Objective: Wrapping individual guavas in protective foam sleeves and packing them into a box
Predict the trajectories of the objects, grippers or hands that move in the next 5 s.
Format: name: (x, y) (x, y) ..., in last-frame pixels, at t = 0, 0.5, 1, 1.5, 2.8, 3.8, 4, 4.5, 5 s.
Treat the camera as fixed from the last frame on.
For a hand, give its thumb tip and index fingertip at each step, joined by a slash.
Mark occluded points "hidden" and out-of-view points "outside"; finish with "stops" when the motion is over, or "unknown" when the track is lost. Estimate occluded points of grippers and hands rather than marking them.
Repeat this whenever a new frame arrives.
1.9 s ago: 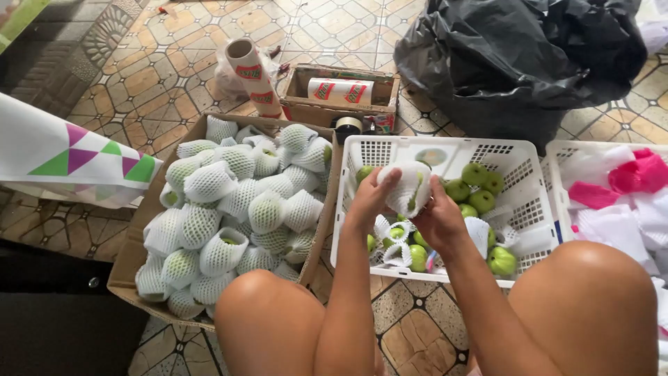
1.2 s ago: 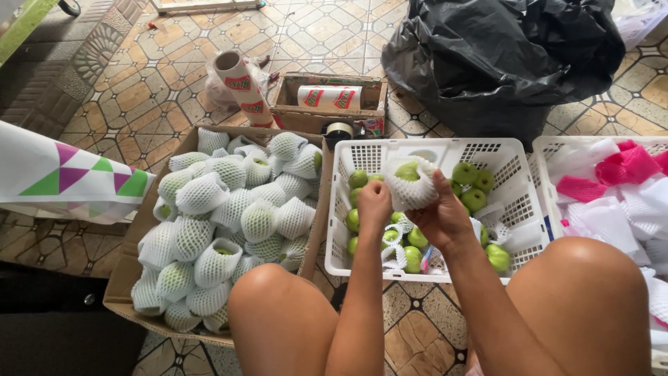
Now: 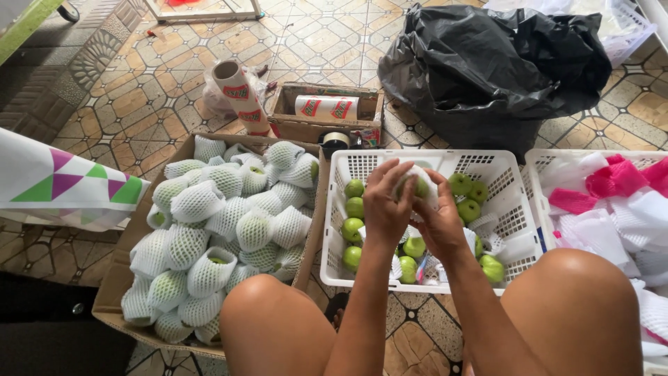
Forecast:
green guava in white foam net sleeve: (416, 188) (422, 185) (402, 184) (414, 182) (403, 184) (410, 188) stops
left hand: (413, 178)/(411, 164) (424, 184)/(427, 177) (420, 189)/(389, 162) (423, 198)/(407, 154) (394, 175)/(383, 152) (378, 174)/(389, 162) (387, 183)/(391, 175) (385, 190)/(390, 173) (382, 174)/(385, 152)
right hand: (407, 196)/(423, 169) (417, 193)/(434, 167) (411, 189)/(419, 169) (410, 188)/(429, 166) (424, 191)/(424, 171) (421, 201)/(422, 203) (433, 202)/(429, 202) (437, 204)/(424, 193) (432, 202)/(424, 198)

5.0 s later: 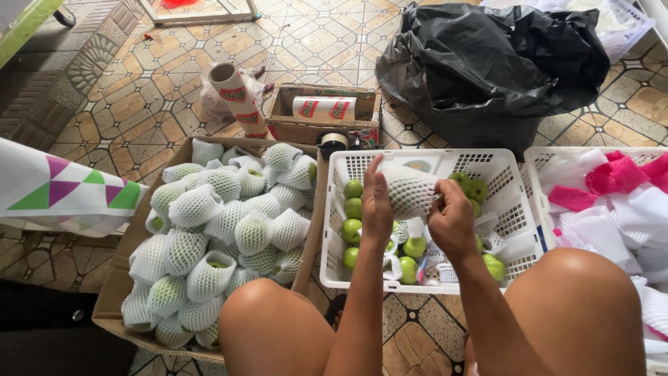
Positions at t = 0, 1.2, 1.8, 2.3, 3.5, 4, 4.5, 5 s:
green guava in white foam net sleeve: (408, 191) (388, 189) (386, 185) (401, 175) (405, 160) (403, 146) (425, 156) (440, 164)
scissors with blue and pink handles: (423, 269) (423, 269) (425, 261) (432, 256) (487, 130) (499, 161) (514, 172) (526, 190)
left hand: (377, 175)/(381, 152) (362, 169)/(371, 182) (364, 170)/(370, 178) (377, 149)/(375, 154) (371, 128)/(392, 136) (364, 113)/(400, 124) (393, 124)/(416, 133) (415, 136)/(430, 145)
right hand: (429, 202)/(421, 198) (425, 246)/(437, 249) (420, 255)/(427, 260) (434, 237)/(437, 249) (471, 160)/(461, 145) (473, 162)/(464, 151) (469, 173)/(476, 165) (436, 195)/(455, 180)

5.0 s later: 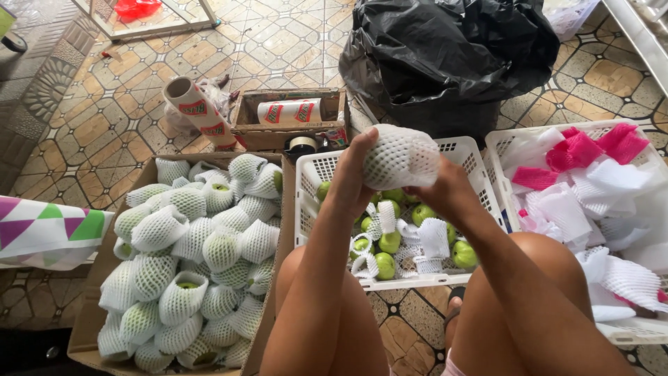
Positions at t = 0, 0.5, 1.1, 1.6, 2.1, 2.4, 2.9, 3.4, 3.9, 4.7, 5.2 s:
green guava in white foam net sleeve: (399, 158) (330, 132) (336, 132) (345, 132) (341, 130) (332, 128) (329, 127) (319, 125) (322, 127) (328, 129) (322, 129)
scissors with blue and pink handles: (415, 191) (411, 152) (384, 191) (390, 184) (389, 185) (388, 186) (386, 185) (397, 191) (391, 191) (379, 188) (378, 186)
left hand: (369, 133)/(386, 140) (290, 117)/(319, 123) (321, 117)/(310, 118) (329, 120)/(320, 120) (331, 116)/(313, 112) (338, 118)/(304, 106) (356, 128)/(312, 103) (333, 119)/(294, 105) (337, 122)/(298, 106) stops
right hand: (399, 188)/(417, 172) (405, 186)/(407, 176) (391, 229)/(388, 232) (393, 221)/(389, 220) (390, 225)/(387, 220) (388, 223)/(386, 223) (389, 215)/(386, 222) (425, 229)/(404, 236) (413, 225)/(397, 234) (383, 223)/(379, 225) (382, 218)/(383, 224)

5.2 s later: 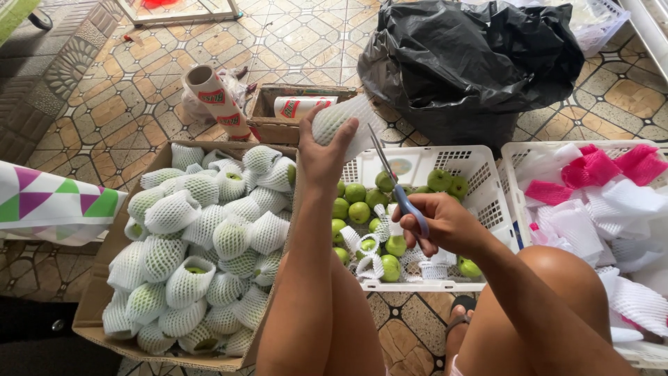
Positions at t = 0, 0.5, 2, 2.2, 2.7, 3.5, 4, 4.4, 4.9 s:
green guava in white foam net sleeve: (345, 124) (348, 126) (357, 136) (355, 135) (366, 137) (375, 141) (382, 145) (386, 149) (377, 144)
scissors with blue and pink handles: (397, 186) (398, 183) (398, 179) (397, 179) (399, 175) (400, 174) (408, 170) (414, 166) (404, 174)
left hand: (362, 119)/(326, 103) (365, 121)/(330, 104) (372, 130)/(345, 108) (367, 126)/(341, 109) (378, 131)/(354, 111) (391, 141)/(369, 117) (397, 151)/(378, 118) (406, 159)/(386, 120) (397, 148)/(372, 112)
right hand: (400, 218)/(399, 224) (400, 213)/(405, 224) (406, 205)/(400, 217) (398, 210)/(398, 221) (398, 205)/(396, 215) (396, 200)/(397, 214) (408, 193)/(399, 208) (420, 187)/(401, 205) (401, 201)/(388, 208)

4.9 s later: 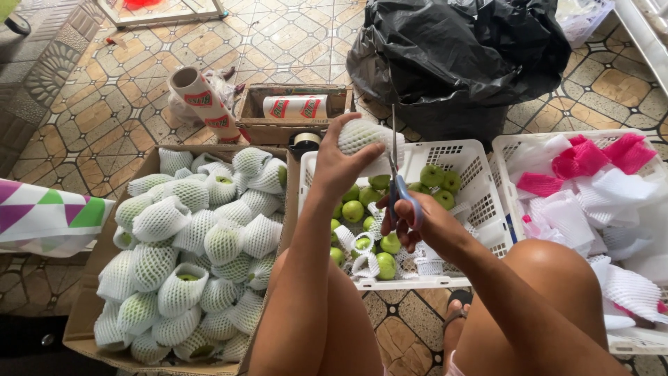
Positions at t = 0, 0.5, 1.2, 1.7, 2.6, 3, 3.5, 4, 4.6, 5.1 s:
green guava in white foam net sleeve: (368, 144) (355, 137) (369, 142) (374, 143) (380, 147) (379, 147) (377, 146) (376, 146) (339, 134) (321, 123)
scissors with blue and pink handles: (396, 173) (411, 176) (403, 179) (407, 171) (415, 167) (409, 168) (409, 167) (410, 166) (395, 195) (384, 200)
left hand: (389, 148)/(363, 113) (366, 127)/(338, 108) (387, 138)/(356, 115) (388, 140)/(361, 118) (402, 151)/(379, 121) (401, 150)/(375, 121) (399, 148)/(375, 118) (403, 151)/(379, 118) (345, 121)/(318, 110) (338, 123)/(301, 100)
right hand: (394, 200)/(381, 208) (440, 198)/(394, 218) (402, 204)/(400, 221) (404, 197)/(399, 212) (422, 183)/(406, 207) (409, 195)/(404, 212) (411, 190)/(406, 210) (414, 187)/(405, 207) (401, 234)/(394, 232) (398, 226)/(390, 245)

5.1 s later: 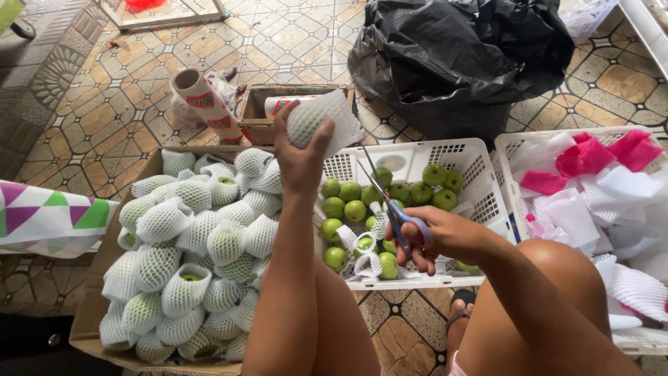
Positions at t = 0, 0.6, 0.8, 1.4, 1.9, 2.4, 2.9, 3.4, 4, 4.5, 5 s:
green guava in white foam net sleeve: (323, 122) (356, 134) (356, 133) (362, 133) (355, 133) (347, 133) (344, 136) (326, 129) (354, 138) (368, 140) (361, 139)
scissors with blue and pink handles: (386, 198) (390, 186) (392, 182) (395, 180) (396, 176) (390, 178) (396, 189) (415, 203) (404, 183) (407, 172) (405, 170)
left hand: (339, 122)/(303, 99) (375, 145)/(342, 98) (375, 145)/(342, 98) (380, 147)/(351, 102) (372, 137)/(344, 102) (353, 122)/(331, 108) (316, 116)/(331, 126) (295, 113)/(310, 121) (344, 117)/(332, 119) (371, 133)/(348, 111) (366, 133)/(342, 109)
right hand: (400, 224)/(392, 244) (410, 190)/(392, 227) (413, 183)/(392, 224) (410, 182)/(399, 220) (411, 181)/(402, 215) (398, 199)/(405, 219) (396, 225)/(400, 227) (430, 247)/(423, 241) (414, 224)/(409, 224) (408, 210)/(402, 209) (408, 206)/(409, 208)

